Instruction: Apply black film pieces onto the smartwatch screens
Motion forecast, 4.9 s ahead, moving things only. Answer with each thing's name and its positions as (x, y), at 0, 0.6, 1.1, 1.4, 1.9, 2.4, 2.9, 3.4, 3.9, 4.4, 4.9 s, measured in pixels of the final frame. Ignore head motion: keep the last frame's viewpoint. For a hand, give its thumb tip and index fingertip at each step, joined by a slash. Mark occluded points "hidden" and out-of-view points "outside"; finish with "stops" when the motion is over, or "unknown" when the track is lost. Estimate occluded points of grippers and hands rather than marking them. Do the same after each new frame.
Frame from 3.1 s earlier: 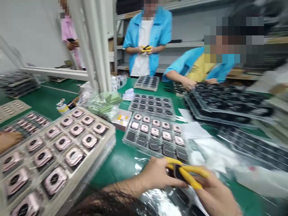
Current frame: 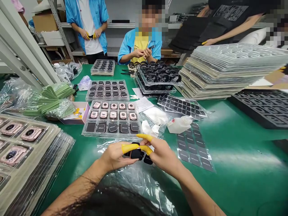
pink smartwatch body: (135, 154) (138, 154) (140, 156) (139, 154) (133, 147) (134, 146) (131, 141) (131, 141) (132, 144) (132, 145) (133, 147)
black film piece: (148, 160) (148, 160) (148, 160) (148, 160) (140, 145) (131, 167) (133, 158) (134, 163) (138, 139) (136, 144) (134, 145)
left hand: (139, 159)/(139, 148) (138, 158)/(140, 149) (139, 160)/(142, 151) (139, 159)/(142, 149) (136, 155)/(135, 142) (134, 153)/(135, 142) (137, 150)/(131, 136) (136, 151)/(131, 137) (137, 152)/(133, 138) (135, 152)/(132, 138) (137, 153)/(134, 141)
right hand: (145, 146)/(135, 138) (144, 143)/(137, 142) (148, 140)/(144, 139) (147, 138)/(144, 140) (142, 144)/(146, 145) (132, 167)/(137, 170) (146, 169)/(137, 168) (143, 174)/(138, 166) (140, 135)/(139, 136) (137, 141)/(139, 140) (133, 145)/(137, 144)

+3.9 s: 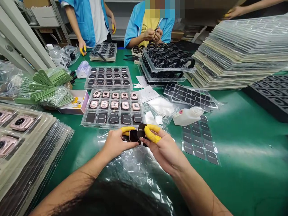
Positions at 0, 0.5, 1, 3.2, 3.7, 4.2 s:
pink smartwatch body: (134, 136) (134, 136) (134, 138) (89, 119) stops
black film piece: (142, 131) (139, 136) (136, 137) (89, 119) stops
left hand: (138, 144)/(135, 130) (137, 144)/(134, 130) (139, 145)/(136, 132) (133, 142)/(136, 142) unknown
right hand: (145, 127)/(143, 128) (141, 132)/(142, 131) (135, 137)/(140, 136) (89, 111)/(92, 110) unknown

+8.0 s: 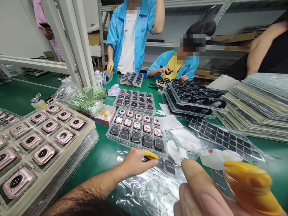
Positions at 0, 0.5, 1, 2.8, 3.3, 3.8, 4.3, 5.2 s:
pink smartwatch body: (158, 132) (158, 132) hidden (155, 160) (151, 157) (151, 156) (151, 157) (153, 160)
white wiping cloth: (176, 152) (176, 152) (176, 152) (176, 152) (176, 152) (283, 163) (247, 153) (165, 165)
left hand: (157, 163)/(160, 159) (158, 162)/(159, 159) (154, 155)/(153, 155) (159, 170)/(158, 154) (157, 168)/(155, 152) (157, 167)/(154, 151) (156, 166)/(153, 151) (155, 170)/(156, 154)

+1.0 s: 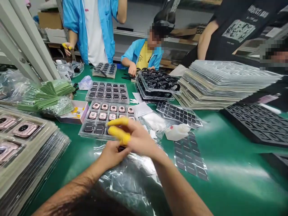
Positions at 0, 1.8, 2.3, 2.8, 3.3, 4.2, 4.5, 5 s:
white wiping cloth: (152, 134) (152, 134) (152, 134) (207, 126) (190, 124) (135, 152) (129, 153) (127, 152)
left hand: (128, 144)/(129, 144) (133, 156)/(132, 142) (132, 155)/(130, 141) (131, 154)/(129, 140) (131, 154)/(128, 140) (130, 157)/(131, 142) stops
right hand: (110, 131)/(107, 126) (131, 144)/(133, 147) (151, 141)/(152, 138) (195, 123)/(198, 124) (185, 125)/(183, 124) (130, 147)/(128, 147) (130, 147)/(127, 148) (128, 148)/(125, 149)

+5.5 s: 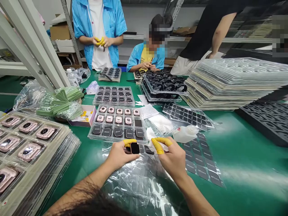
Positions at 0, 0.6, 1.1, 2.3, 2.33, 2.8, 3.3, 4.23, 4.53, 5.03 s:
pink smartwatch body: (135, 148) (137, 151) (137, 150) (138, 153) (138, 153) (138, 153) (137, 153) (141, 151) (138, 123) (139, 123)
white wiping cloth: (153, 145) (154, 138) stops
black film piece: (149, 150) (149, 150) (153, 146) (139, 153) (139, 153) (139, 153) (138, 153) (141, 151) (138, 123) (139, 123)
right hand: (155, 141)/(154, 141) (150, 148)/(150, 139) (153, 140)/(150, 138) (139, 149)/(142, 149) (139, 149)/(142, 149) (140, 149)/(142, 150) (139, 149)/(142, 151) (140, 143)/(141, 140) (139, 117)/(140, 118) (124, 123)/(128, 121)

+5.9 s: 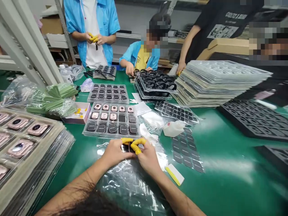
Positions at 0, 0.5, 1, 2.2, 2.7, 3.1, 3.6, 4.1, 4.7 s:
pink smartwatch body: (132, 147) (128, 141) (130, 144) (134, 150) (131, 143) (132, 148) (133, 149) (133, 149) (135, 151)
white wiping cloth: (147, 133) (147, 133) (137, 148) (145, 132) stops
black film piece: (134, 144) (134, 144) hidden (139, 145) (153, 145) (134, 149) (134, 148) (134, 148) (135, 151)
left hand: (134, 155)/(134, 142) (131, 149)/(128, 137) (131, 153)/(130, 139) (135, 155)/(135, 146) (133, 152)/(130, 138) (133, 156)/(134, 143) (133, 156)/(134, 143) (133, 156)/(134, 143) (137, 159)/(136, 147)
right hand: (130, 144)/(132, 147) (147, 147)/(147, 144) (141, 141)/(141, 142) (140, 143)/(138, 141) (153, 141)/(152, 140) (135, 145)/(137, 145) (134, 145)/(136, 145) (134, 145)/(137, 144) (132, 144)/(134, 140)

